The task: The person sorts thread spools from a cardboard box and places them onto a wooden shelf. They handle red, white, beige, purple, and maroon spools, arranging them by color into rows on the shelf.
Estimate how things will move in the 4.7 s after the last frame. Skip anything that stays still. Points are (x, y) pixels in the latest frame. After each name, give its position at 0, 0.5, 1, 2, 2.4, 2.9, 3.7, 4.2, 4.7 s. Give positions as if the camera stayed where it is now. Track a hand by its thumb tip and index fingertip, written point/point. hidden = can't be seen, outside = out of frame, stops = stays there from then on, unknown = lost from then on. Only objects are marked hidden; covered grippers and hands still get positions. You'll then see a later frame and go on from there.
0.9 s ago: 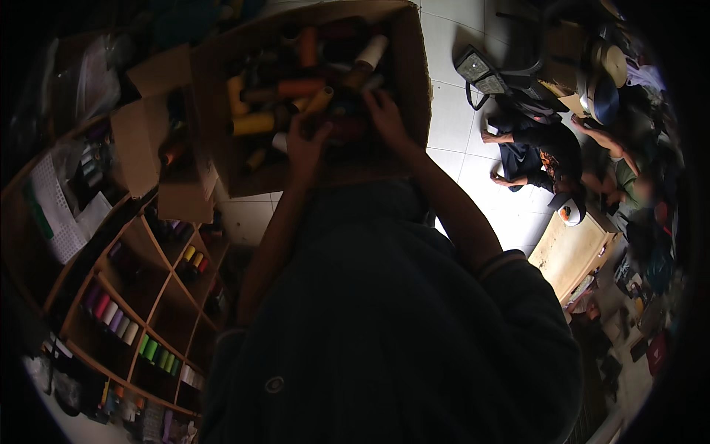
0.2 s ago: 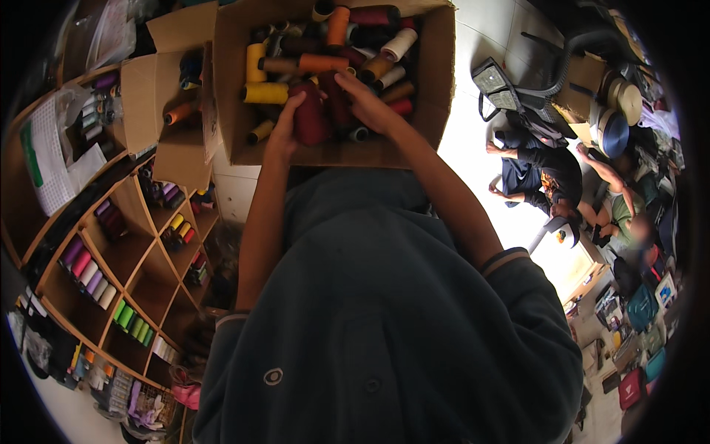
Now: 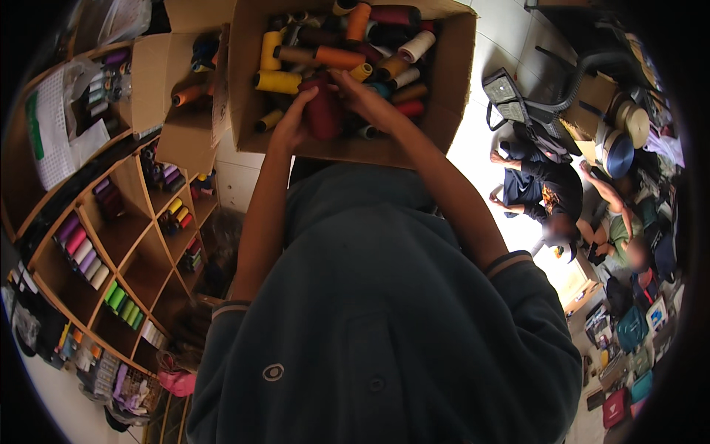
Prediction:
large maroon thread spool: (323, 113) (285, 128) (275, 133) (254, 163) (224, 222) (206, 274) (168, 235) (150, 208) (141, 213)
medium maroon thread spool: (332, 89) (300, 116) (297, 113) (276, 137) (231, 193) (198, 256) (167, 222) (146, 200) (137, 204)
slim maroon thread spool: hidden hidden (355, 89) (291, 130) (233, 186) (199, 238) (147, 185) (114, 177) (108, 170)
left hand: (315, 87)/(333, 86) (267, 108)/(293, 99) (248, 113)/(296, 97) (213, 157)/(254, 129) (194, 227)/(223, 178) (189, 284)/(198, 243) (156, 244)/(160, 218) (138, 218)/(142, 198) (132, 222)/(134, 203)
right hand: (343, 76)/(332, 74) (342, 134)/(345, 120) (366, 94)/(359, 90) (401, 124)/(399, 121) (378, 84)/(388, 85) (214, 235)/(208, 217) (154, 192)/(146, 182) (116, 180)/(109, 174) (111, 171)/(106, 171)

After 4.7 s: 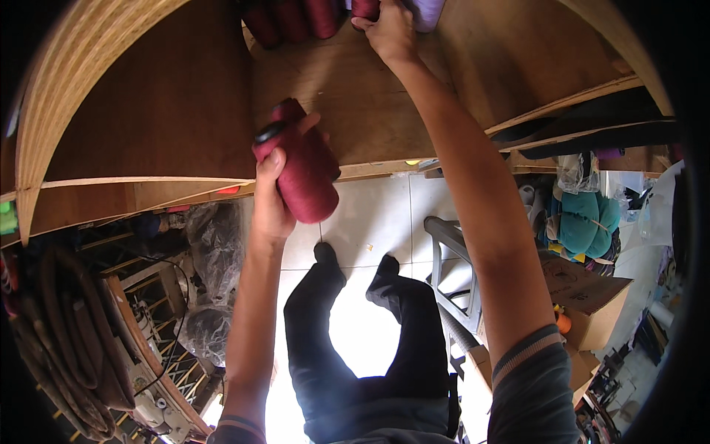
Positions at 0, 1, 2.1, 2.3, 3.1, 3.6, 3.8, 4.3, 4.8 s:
large maroon thread spool: (300, 175) (296, 76) (328, 77) (343, 74) (335, 83) (330, 71) (360, 69) (403, 48) (404, 22)
left hand: (270, 148)/(310, 120) (295, 43)/(295, 46) (366, 52)/(347, 42) (368, 54)/(348, 39) (367, 57)/(350, 47) (356, 44)/(339, 38) (372, 41)/(352, 31) (412, 51)/(380, 25) (385, 6)/outside
right hand: (362, 18)/(364, 5) (343, 43)/(349, 25) (364, 20)/outside (365, 12)/outside outside outside (377, 18)/outside (388, 67)/(406, 42) (386, 35)/(415, 22)

